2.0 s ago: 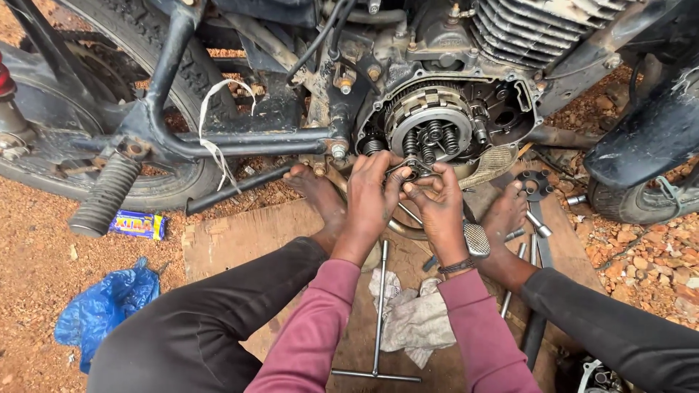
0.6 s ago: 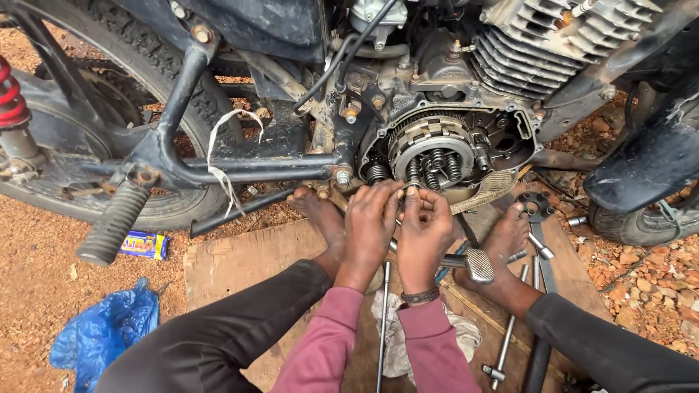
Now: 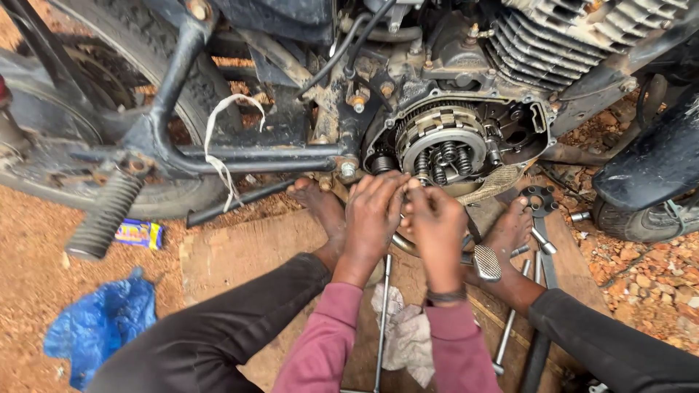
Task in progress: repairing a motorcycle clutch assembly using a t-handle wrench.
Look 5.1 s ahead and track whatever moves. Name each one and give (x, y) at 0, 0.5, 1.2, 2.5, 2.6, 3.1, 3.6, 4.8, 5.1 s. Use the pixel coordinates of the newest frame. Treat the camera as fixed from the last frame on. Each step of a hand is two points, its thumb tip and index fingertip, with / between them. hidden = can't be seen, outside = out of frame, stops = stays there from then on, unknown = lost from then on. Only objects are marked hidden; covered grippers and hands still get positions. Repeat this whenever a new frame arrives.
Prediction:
clutch lifter plate with bearing: (413, 186) (412, 188) (418, 185) (418, 179) (421, 179) (418, 188) (420, 180) stops
left hand: (402, 192)/(405, 177) (401, 196)/(406, 178) (413, 194)/(407, 180) (428, 183)/(411, 189) (428, 185)/(413, 185) (418, 195)/(411, 176) (410, 192)/(407, 174) stops
right hand: (415, 188)/(414, 198) (415, 185)/(420, 197) (423, 191)/(426, 190) (423, 202)/(425, 194) (423, 198)/(426, 190) (417, 204)/(424, 202) (417, 185)/(428, 183) (419, 179)/(429, 178) (417, 181)/(428, 177)

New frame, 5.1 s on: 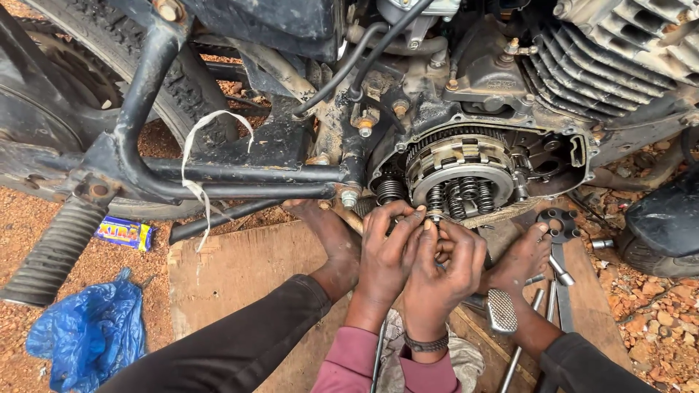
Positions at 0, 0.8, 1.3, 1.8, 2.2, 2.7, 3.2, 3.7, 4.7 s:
left hand: (421, 230)/(420, 210) (421, 230)/(420, 209) (423, 230)/(422, 207) (421, 228)/(421, 209) (420, 228)/(418, 208) (417, 233)/(418, 211) (425, 241)/(424, 217) stops
right hand: (428, 226)/(441, 222) (429, 227)/(439, 224) (429, 224)/(437, 222) (431, 223)/(441, 222) (429, 228)/(444, 224) (424, 228)/(449, 215) (435, 231)/(455, 214) (436, 234)/(455, 221) (430, 244)/(457, 222)

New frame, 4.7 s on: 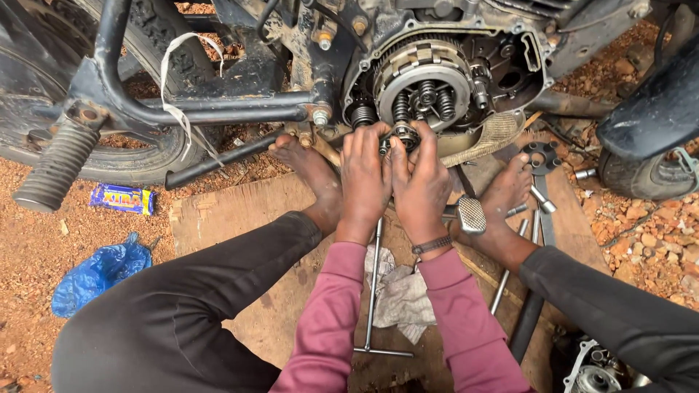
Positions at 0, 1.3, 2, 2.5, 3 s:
clutch lifter plate with bearing: (401, 135) (451, 152) (455, 167) (426, 214) (400, 258)
clutch coil spring: (427, 94) (427, 94) (427, 153) (426, 201) hidden
left hand: (391, 151)/(385, 126) (396, 153)/(395, 107) (444, 119)/(445, 110) (434, 222)/(431, 199) (388, 251)/(378, 235)
right hand: (396, 145)/(417, 121) (473, 143)/(481, 131) (458, 147)/(460, 164) (430, 202)/(414, 193) (394, 211)/(382, 217)

